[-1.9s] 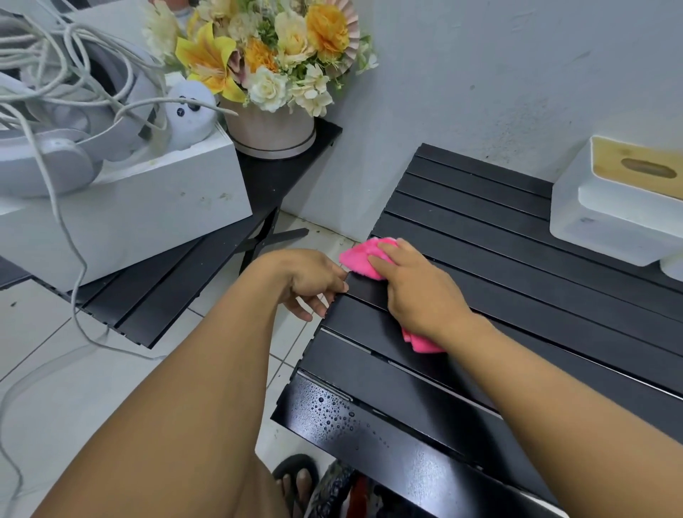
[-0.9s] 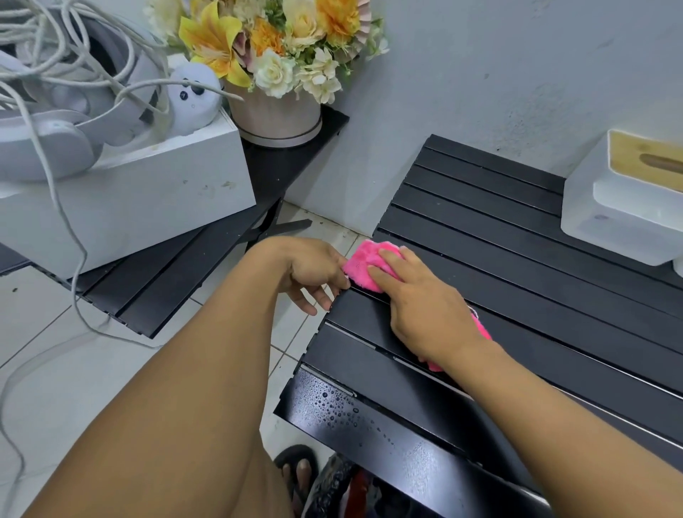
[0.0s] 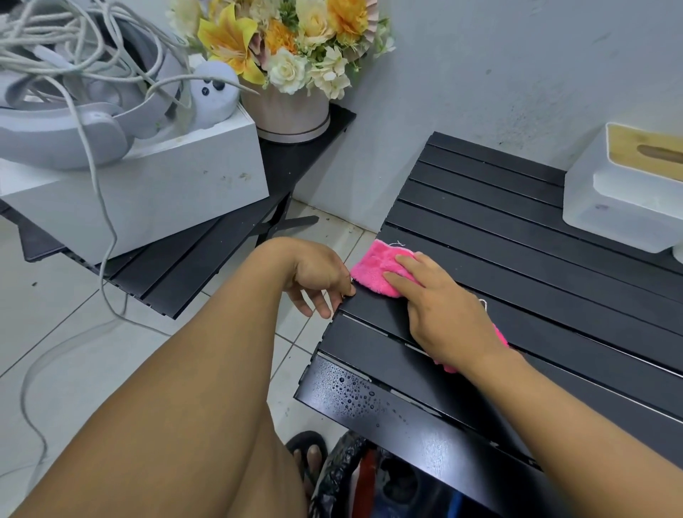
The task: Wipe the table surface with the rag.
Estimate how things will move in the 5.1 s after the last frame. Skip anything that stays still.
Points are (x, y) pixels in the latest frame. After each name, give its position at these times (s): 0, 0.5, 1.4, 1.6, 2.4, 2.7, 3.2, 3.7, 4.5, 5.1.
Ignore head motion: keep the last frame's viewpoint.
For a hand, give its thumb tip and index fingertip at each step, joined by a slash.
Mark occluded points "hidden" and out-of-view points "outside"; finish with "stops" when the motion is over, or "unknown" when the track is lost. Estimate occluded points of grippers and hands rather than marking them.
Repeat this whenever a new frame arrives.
pink rag: (390, 272) (395, 272) (385, 338) (379, 316) (380, 301) (376, 273) (445, 281) (382, 300) (390, 361) (361, 337)
left hand: (350, 292)/(347, 297) (350, 280)/(352, 293) (345, 291)/(347, 304) (342, 298)/(350, 309) (341, 298)/(345, 308) (341, 297)/(345, 308) (341, 296)/(347, 307) (340, 299)/(346, 308) (318, 330)/(320, 339) (329, 321)/(331, 323)
right hand: (415, 300)/(388, 275) (422, 297)/(395, 270) (409, 381)/(383, 342) (403, 340)/(376, 306) (400, 327)/(375, 299) (396, 299)/(374, 272) (468, 318)/(449, 275) (404, 339)/(380, 298) (425, 400)/(391, 358) (396, 369)/(361, 339)

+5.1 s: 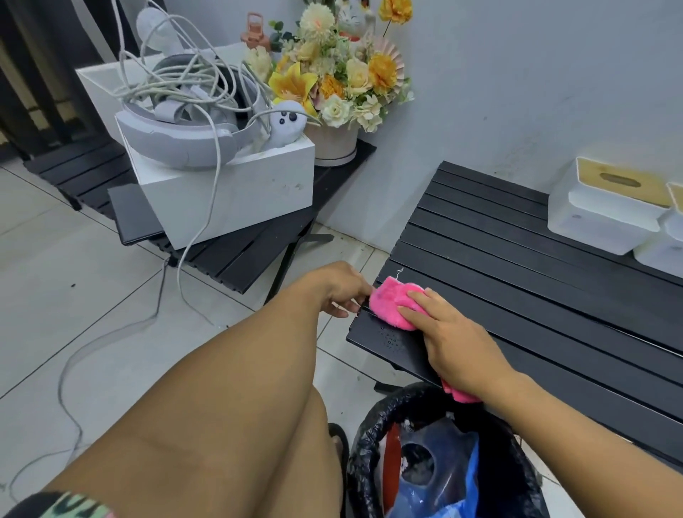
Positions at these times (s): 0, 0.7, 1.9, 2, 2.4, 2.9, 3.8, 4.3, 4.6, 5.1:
pink rag: (399, 304) (386, 346) (378, 336) (386, 352) (388, 322) (414, 372) (401, 349) (415, 346) (488, 335) (435, 309)
right hand: (428, 329)/(399, 306) (429, 369)/(390, 353) (411, 354)/(378, 338) (427, 368)/(392, 354) (420, 338)/(388, 324) (455, 394)/(416, 373) (437, 369)/(402, 347) (447, 376)/(417, 347) (506, 362)/(487, 327) (455, 342)/(436, 305)

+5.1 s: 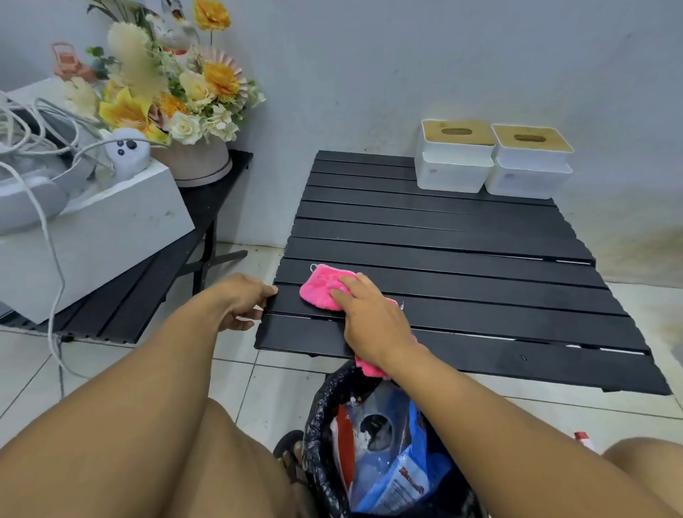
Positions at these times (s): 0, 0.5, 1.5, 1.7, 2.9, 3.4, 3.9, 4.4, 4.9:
pink rag: (331, 289) (384, 310) (438, 310) (442, 313) (536, 336) (497, 327) (545, 321) (585, 331) (561, 334)
left hand: (275, 290)/(274, 300) (313, 287)/(299, 269) (405, 329)/(391, 307) (407, 331)/(396, 305) (458, 328)/(447, 297) stops
right hand: (355, 313)/(331, 285) (407, 339)/(383, 307) (463, 320)/(431, 303) (464, 329)/(440, 309) (565, 362)/(538, 339) (502, 350)/(490, 329) (544, 335)/(538, 321) (581, 345)/(576, 329) (566, 352)/(558, 330)

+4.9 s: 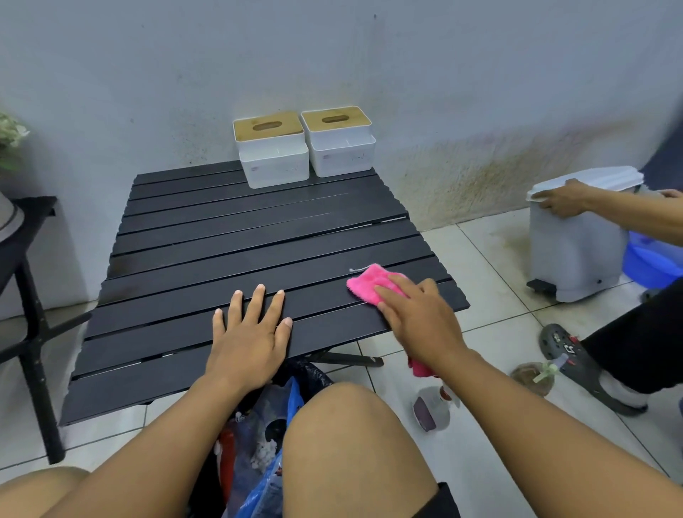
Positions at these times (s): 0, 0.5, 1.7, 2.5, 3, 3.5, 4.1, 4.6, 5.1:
pink rag: (378, 287) (368, 298) (328, 270) (307, 237) (350, 216) (326, 213) (320, 211) (334, 196) (265, 203)
left hand: (284, 318)/(279, 287) (297, 315)/(293, 286) (299, 303)/(284, 281) (274, 269)/(261, 245) (271, 270)/(260, 246) (277, 265)/(263, 242) (266, 261)/(261, 242) (255, 260)/(246, 242) (254, 249)/(244, 245)
right hand: (383, 302)/(377, 285) (372, 316)/(367, 299) (327, 281)/(325, 272) (306, 243)/(306, 240) (354, 218)/(353, 214) (332, 217)/(331, 217) (324, 212)/(325, 212) (343, 199)/(340, 202) (278, 205)/(273, 205)

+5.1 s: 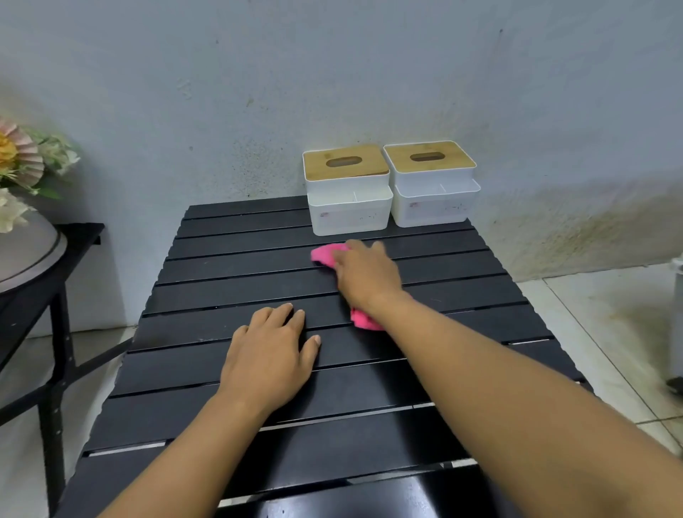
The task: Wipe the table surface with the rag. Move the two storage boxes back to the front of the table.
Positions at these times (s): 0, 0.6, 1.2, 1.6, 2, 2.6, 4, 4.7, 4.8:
pink rag: (333, 258) (318, 288) (349, 334) (507, 329) (591, 390) (309, 380) (547, 424) stops
white storage box with wooden lid: (348, 190) (348, 190) (348, 190) (348, 190) (348, 190) (348, 190) (348, 190) (335, 198) (320, 205)
white storage box with wooden lid: (432, 183) (432, 183) (432, 183) (432, 183) (432, 183) (432, 183) (432, 183) (424, 190) (414, 195)
left hand: (319, 334)/(304, 320) (284, 341)/(296, 317) (284, 341)/(295, 320) (325, 352)/(323, 324) (304, 381)/(306, 341) (178, 441)/(195, 402) (305, 350)/(303, 319) (312, 213)/(300, 220) (300, 223)/(291, 228)
right hand: (349, 264)/(341, 260) (327, 299)/(318, 292) (353, 354)/(345, 338) (520, 342)/(510, 327) (622, 420)/(601, 396) (310, 410)/(309, 388) (450, 314)/(453, 296) (449, 206)/(438, 212) (423, 213)/(419, 223)

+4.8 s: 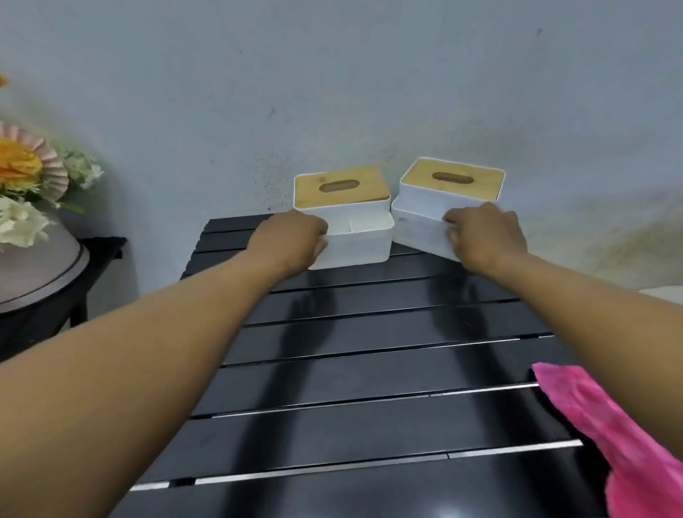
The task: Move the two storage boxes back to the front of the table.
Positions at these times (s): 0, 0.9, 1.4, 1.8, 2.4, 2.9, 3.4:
white storage box with wooden lid: (345, 217) (285, 229) (291, 233) stops
white storage box with wooden lid: (446, 206) (401, 219) (398, 223) stops
left hand: (324, 236)/(314, 242) (248, 256)/(259, 256) (258, 254)/(264, 256) (260, 254)/(270, 254) (261, 256)/(269, 255) (259, 257)/(268, 257) (285, 258)/(287, 234)
right hand: (457, 225)/(453, 236) (425, 240)/(398, 223) (434, 243)/(403, 232) (424, 240)/(402, 233) (426, 242)/(403, 234) (431, 243)/(407, 234) (406, 246)/(392, 232)

